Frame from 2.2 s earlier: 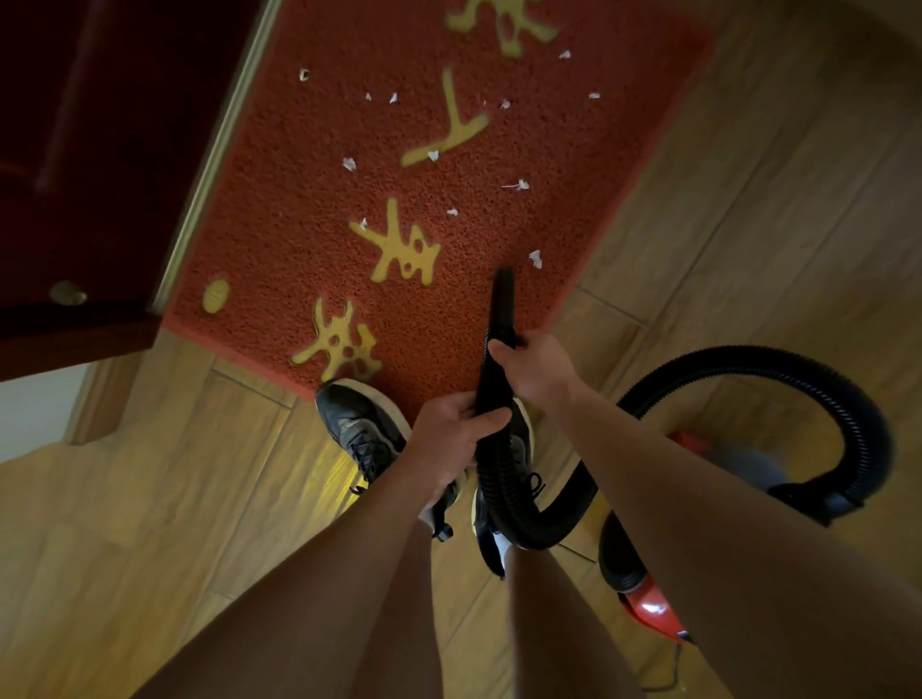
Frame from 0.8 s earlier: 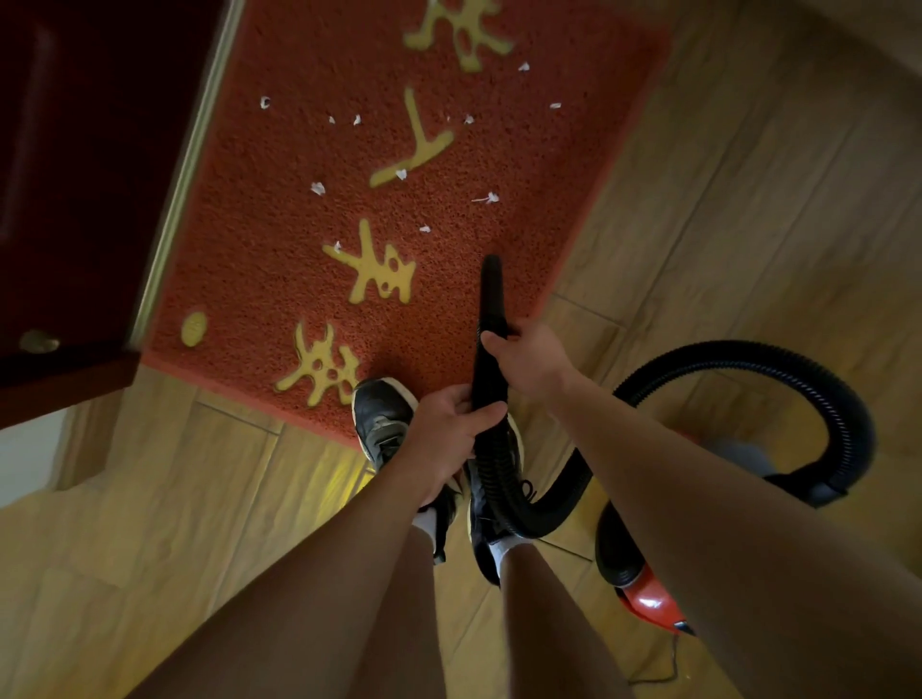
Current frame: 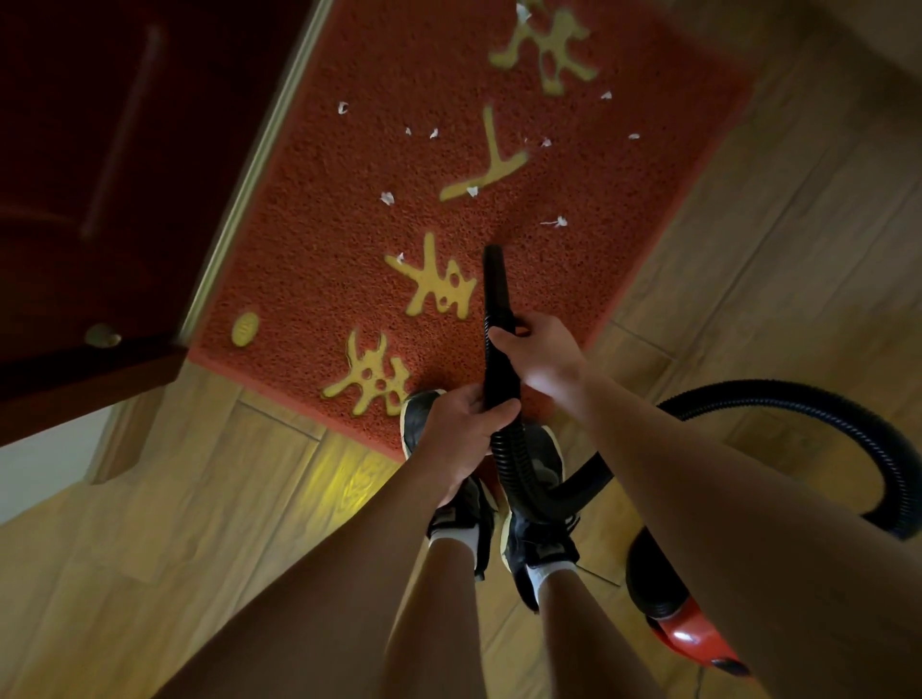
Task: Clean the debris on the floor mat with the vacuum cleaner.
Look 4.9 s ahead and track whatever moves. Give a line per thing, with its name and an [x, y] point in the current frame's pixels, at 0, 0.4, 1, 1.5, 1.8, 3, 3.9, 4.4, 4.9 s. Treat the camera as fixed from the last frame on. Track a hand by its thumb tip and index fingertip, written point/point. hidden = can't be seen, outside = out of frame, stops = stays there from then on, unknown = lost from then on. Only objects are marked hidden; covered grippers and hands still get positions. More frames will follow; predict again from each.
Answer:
black vacuum hose with nozzle: [501, 382] [463, 381] [424, 378] [412, 332] [411, 322] [516, 334] [583, 312] [573, 258] [552, 248]
left hand: [514, 403]/[517, 390] [474, 401]/[477, 399] [441, 395]/[443, 391] [424, 343]/[431, 355] [424, 329]/[434, 346] [528, 345]/[529, 352] [602, 321]/[613, 319] [593, 265]/[598, 264] [566, 257]/[574, 259]
right hand: [493, 325]/[498, 329] [449, 327]/[457, 333] [405, 326]/[411, 331] [391, 281]/[402, 286] [392, 272]/[404, 278] [514, 277]/[515, 286] [581, 259]/[580, 273] [568, 207]/[565, 216] [547, 195]/[550, 205]

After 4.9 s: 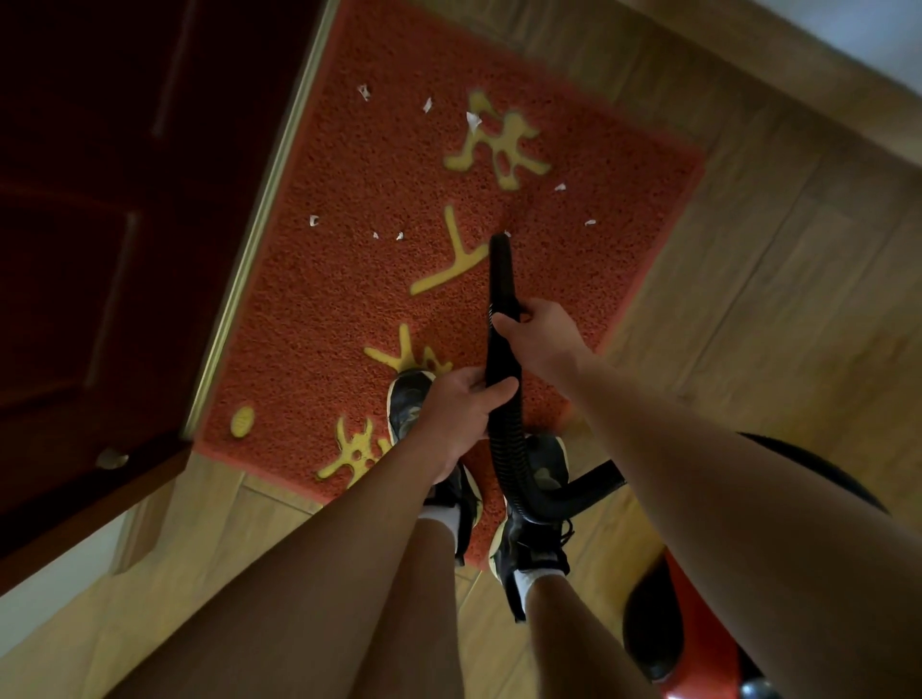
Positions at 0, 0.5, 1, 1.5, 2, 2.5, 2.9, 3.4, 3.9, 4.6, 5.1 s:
black vacuum hose with nozzle: [503, 363] [517, 350] [557, 329] [553, 314] [533, 303] [480, 323] [446, 351] [415, 360] [385, 363] [342, 345] [351, 328]
left hand: [512, 380]/[521, 380] [525, 365]/[532, 369] [568, 342]/[572, 345] [562, 327]/[570, 327] [543, 315]/[551, 317] [487, 337]/[493, 332] [450, 369]/[460, 371] [423, 377]/[433, 377] [393, 381]/[405, 377] [353, 363]/[364, 358] [358, 345]/[372, 343]
right hand: [496, 311]/[504, 312] [519, 299]/[523, 308] [569, 279]/[563, 297] [562, 263]/[559, 276] [536, 249]/[538, 257] [473, 270]/[484, 268] [432, 302]/[441, 296] [396, 310]/[402, 304] [365, 313]/[375, 309] [316, 299]/[327, 297] [325, 280]/[336, 275]

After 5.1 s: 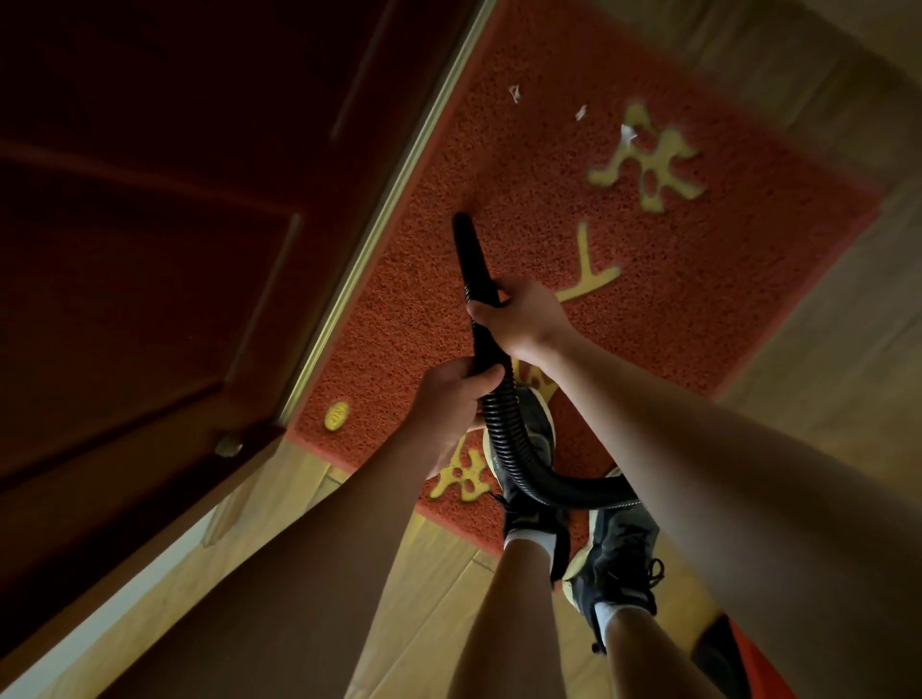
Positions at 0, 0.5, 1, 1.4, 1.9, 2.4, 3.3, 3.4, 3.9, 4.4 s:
black vacuum hose with nozzle: [490, 352] [585, 296] [648, 264] [645, 246] [615, 237] [562, 232] [561, 248] [569, 255] [610, 301] [589, 353]
left hand: [499, 372]/[510, 370] [592, 318]/[605, 319] [657, 283]/[660, 288] [655, 264]/[656, 271] [624, 257]/[631, 265] [570, 250]/[581, 256] [576, 275]/[579, 265] [586, 283]/[592, 270] [635, 335]/[635, 300] [606, 390]/[606, 352]
right hand: [470, 300]/[474, 293] [578, 237]/[577, 245] [648, 206]/[640, 220] [640, 186]/[633, 196] [605, 179]/[601, 184] [548, 172]/[546, 170] [550, 184]/[555, 175] [556, 191]/[561, 182] [603, 227]/[608, 217] [584, 275]/[590, 260]

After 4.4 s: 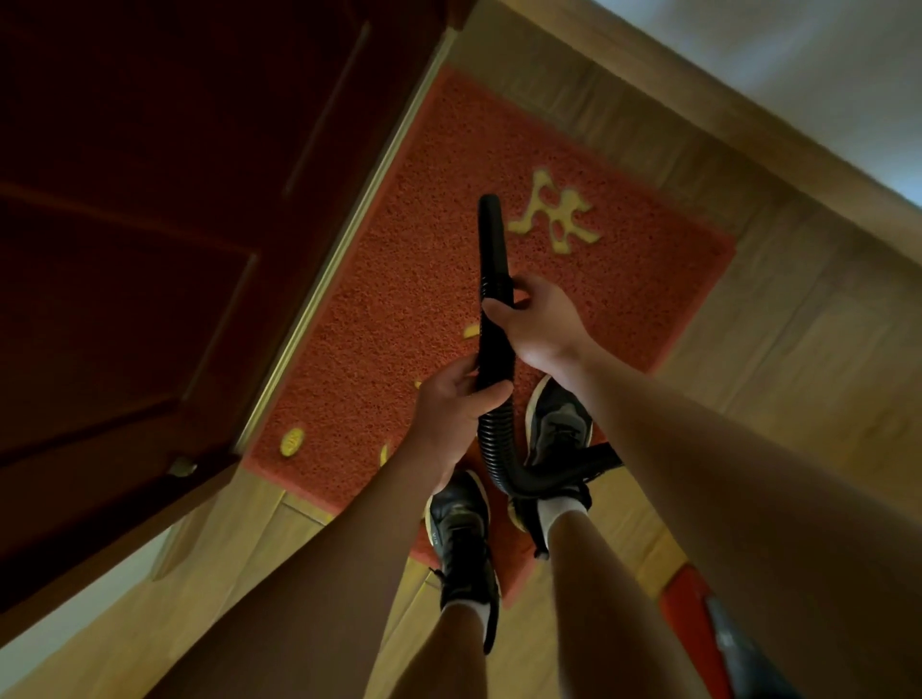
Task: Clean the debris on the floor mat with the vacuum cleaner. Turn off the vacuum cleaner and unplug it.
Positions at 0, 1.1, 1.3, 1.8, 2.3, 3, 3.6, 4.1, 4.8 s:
black vacuum hose with nozzle: [496, 357] [466, 522] [468, 557] [444, 624] [429, 653] outside outside outside outside
left hand: [508, 385]/[506, 355] [481, 552]/[477, 530] [482, 588]/[479, 568] [460, 653]/[453, 633] [442, 685]/[436, 652] outside outside outside outside
right hand: [488, 295]/[497, 286] [459, 469]/[463, 473] [460, 501]/[458, 501] [429, 573]/[432, 574] [415, 606]/[421, 603] [484, 666]/[486, 668] outside outside outside

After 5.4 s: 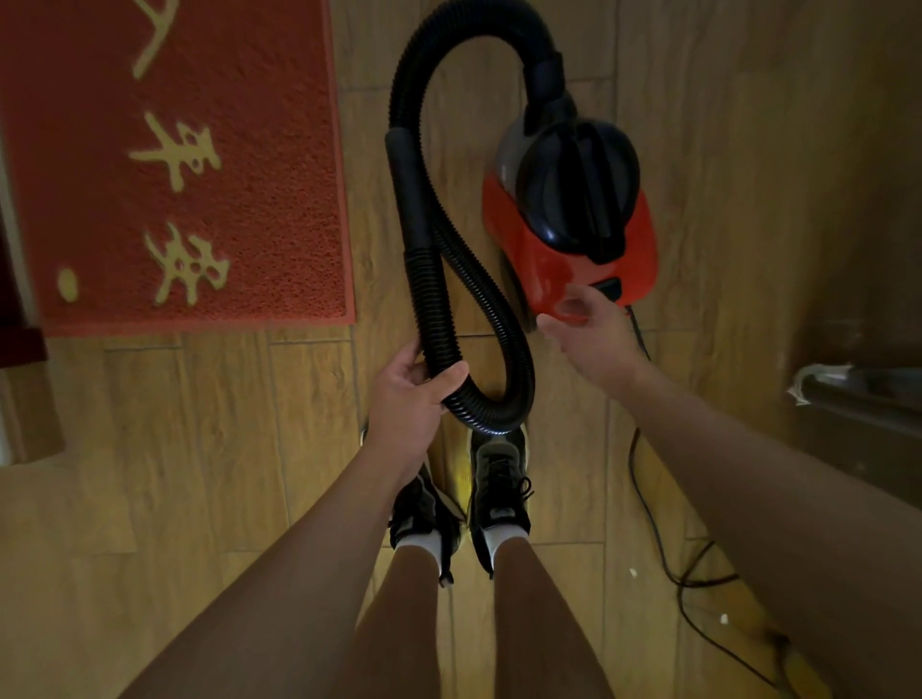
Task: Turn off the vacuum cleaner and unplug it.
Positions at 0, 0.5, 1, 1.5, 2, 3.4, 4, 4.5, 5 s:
black vacuum hose with nozzle: [435, 320] [461, 313] [459, 305] [481, 314] [473, 315] [415, 303] [364, 281] [312, 255] [308, 254]
left hand: [464, 368]/[451, 335] [491, 361]/[477, 328] [487, 355]/[475, 322] [499, 368]/[496, 347] [492, 369]/[489, 350] [452, 350]/[430, 310] [402, 333]/[388, 297] [360, 309]/[342, 269] [350, 302]/[328, 264]
right hand: [537, 314]/[562, 286] [579, 303]/[613, 269] [588, 297]/[616, 268] [587, 296]/[620, 269] [590, 296]/[621, 267] [540, 285]/[552, 259] [479, 235]/[495, 199] [446, 191]/[465, 155] [456, 198]/[472, 161]

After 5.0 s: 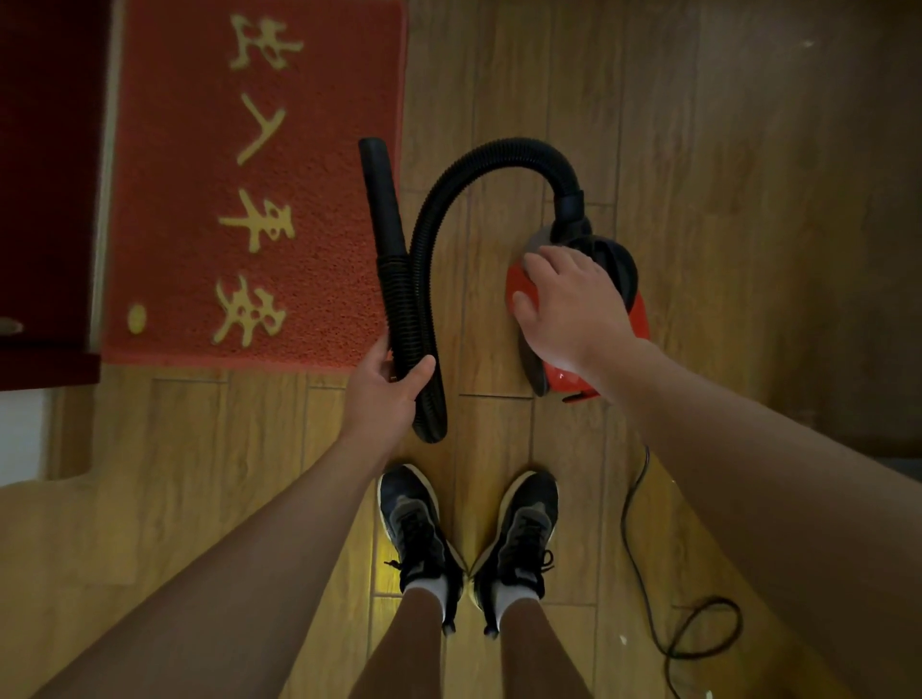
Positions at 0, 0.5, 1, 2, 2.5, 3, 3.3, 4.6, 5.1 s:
black vacuum hose with nozzle: [402, 317] [366, 320] [376, 327] [384, 335] [419, 358] [453, 437] [471, 452] [429, 387] [409, 356]
left hand: [431, 356]/[413, 326] [391, 346]/[385, 337] [397, 357]/[389, 344] [390, 369]/[386, 346] [417, 400]/[407, 360] [453, 456]/[462, 421] [473, 475]/[493, 449] [486, 436]/[485, 403] [481, 400]/[460, 356]
right hand: [521, 290]/[529, 265] [505, 303]/[514, 279] [487, 307]/[497, 288] [490, 310]/[500, 291] [545, 325]/[559, 307] [598, 357]/[608, 330] [616, 360]/[623, 329] [549, 354]/[556, 324] [547, 350]/[556, 323]

